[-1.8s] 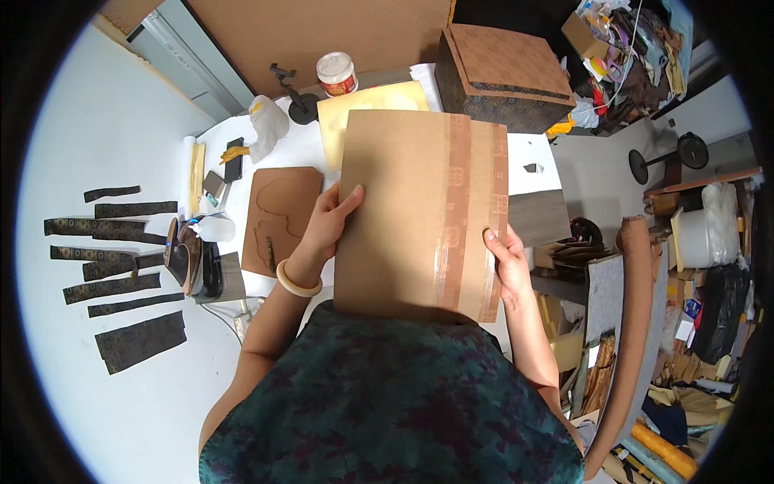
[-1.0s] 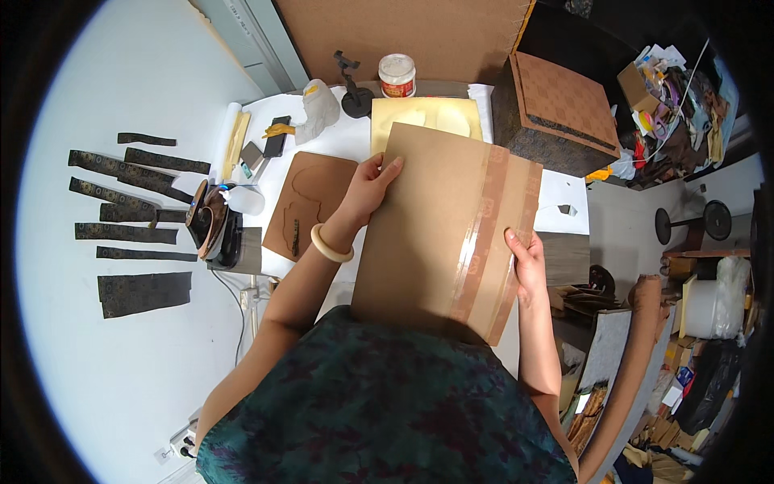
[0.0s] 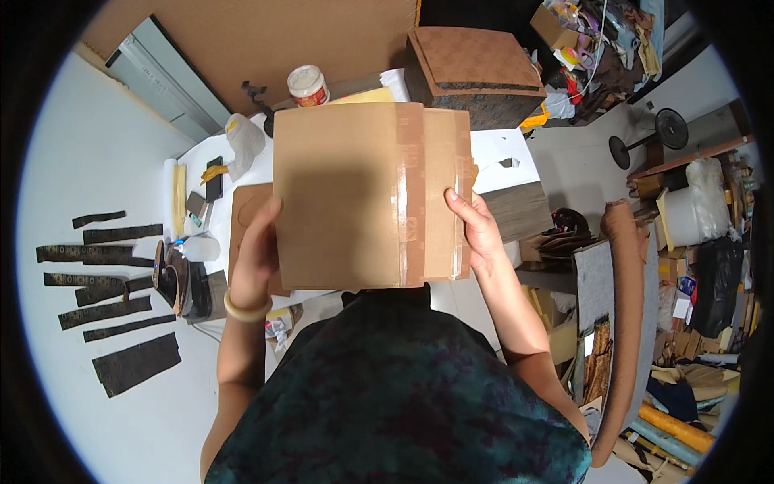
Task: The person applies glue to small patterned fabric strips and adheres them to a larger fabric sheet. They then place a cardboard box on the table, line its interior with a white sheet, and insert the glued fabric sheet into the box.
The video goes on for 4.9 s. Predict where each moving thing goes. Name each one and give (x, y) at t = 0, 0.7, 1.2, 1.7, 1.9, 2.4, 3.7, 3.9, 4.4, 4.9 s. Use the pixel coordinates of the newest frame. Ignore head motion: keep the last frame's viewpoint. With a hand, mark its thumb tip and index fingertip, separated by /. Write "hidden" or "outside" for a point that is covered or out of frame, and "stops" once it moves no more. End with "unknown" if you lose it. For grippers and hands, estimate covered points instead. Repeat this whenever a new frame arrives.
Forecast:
brown cardboard box with taped bands: (370, 196) (380, 241) (385, 238) (409, 226) (412, 229) (383, 250) (353, 198) (357, 202) (369, 233) (375, 234)
left hand: (288, 222)/(305, 187) (315, 223)/(321, 216) (310, 207)/(311, 207) (338, 171)/(337, 169) (338, 177)/(339, 173) (279, 283)/(307, 283) (232, 242)/(262, 219) (297, 279)/(304, 253) (310, 231)/(318, 229) (316, 244)/(323, 243)
right hand: (451, 191)/(435, 181) (452, 226)/(442, 214) (473, 188)/(453, 195) (477, 168)/(472, 164) (471, 167)/(466, 164) (490, 239)/(467, 240) (425, 288)/(427, 246) (473, 222)/(422, 220) (424, 216)/(418, 212) (441, 226)/(436, 230)

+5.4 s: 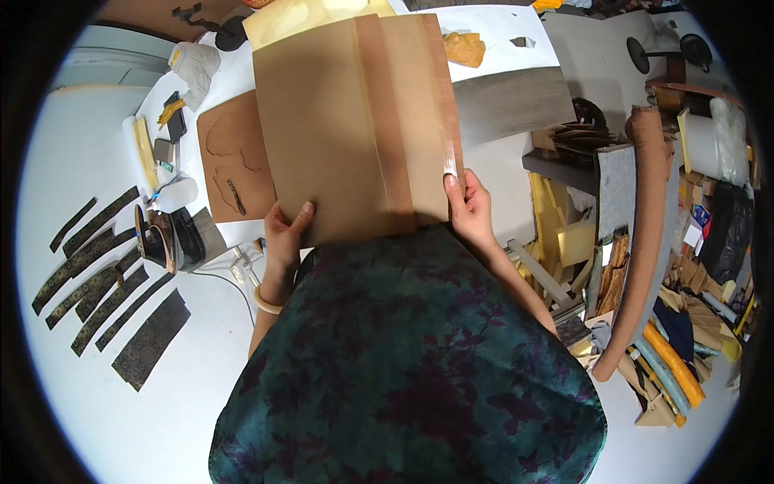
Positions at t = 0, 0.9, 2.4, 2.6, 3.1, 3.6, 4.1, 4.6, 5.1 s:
brown cardboard box with taped bands: (358, 128) (342, 92) (350, 153) (350, 74) (347, 123) (354, 130) (352, 133) (352, 124) (353, 122)
left hand: (310, 202)/(308, 194) (142, 171)/(190, 131) (173, 123)/(200, 114) (221, 182)/(252, 134) (298, 248)/(306, 231) (266, 40)/(256, 31) (349, 40)/(312, 43) (361, 59)/(333, 23) (395, 166)/(400, 116)
right hand: (449, 177)/(447, 188) (580, 65)/(473, 44) (610, 58)/(509, 44) (525, 30)/(467, 45) (439, 179)/(430, 152) (397, 13)/(409, 7) (387, 23)/(392, 23) (471, 88)/(452, 91) (447, 167)/(441, 179)

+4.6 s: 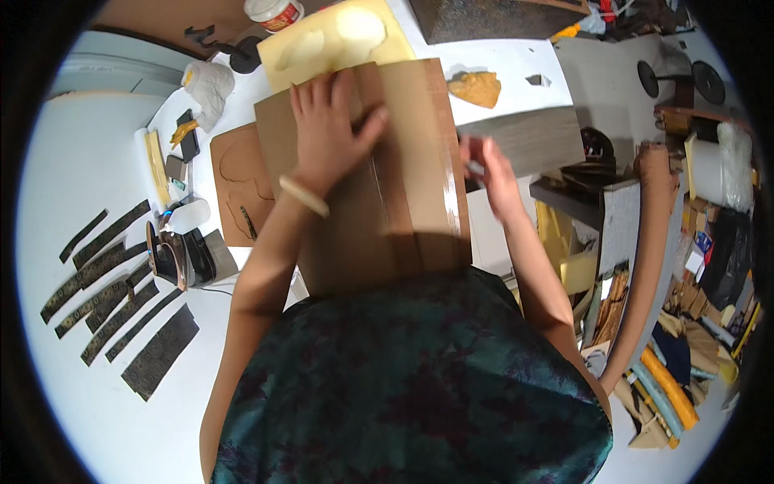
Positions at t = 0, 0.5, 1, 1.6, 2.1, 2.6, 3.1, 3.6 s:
brown cardboard box with taped bands: (368, 179) (368, 174) (364, 173) (360, 198) (351, 188) (357, 187) (356, 175) (348, 160)
left hand: (379, 111)/(351, 71) (407, 220)/(415, 175) (323, 295)/(321, 272) (224, 161)/(225, 124) (285, 291)/(285, 260) (304, 290)/(301, 279) (308, 285)/(298, 270) (218, 125)/(225, 110)
right hand: (485, 142)/(465, 141) (456, 220)/(449, 229) (455, 253)/(451, 241) (463, 105)/(443, 91) (473, 230)/(463, 224) (475, 222)/(464, 233) (454, 240)/(457, 219) (451, 78)/(435, 76)

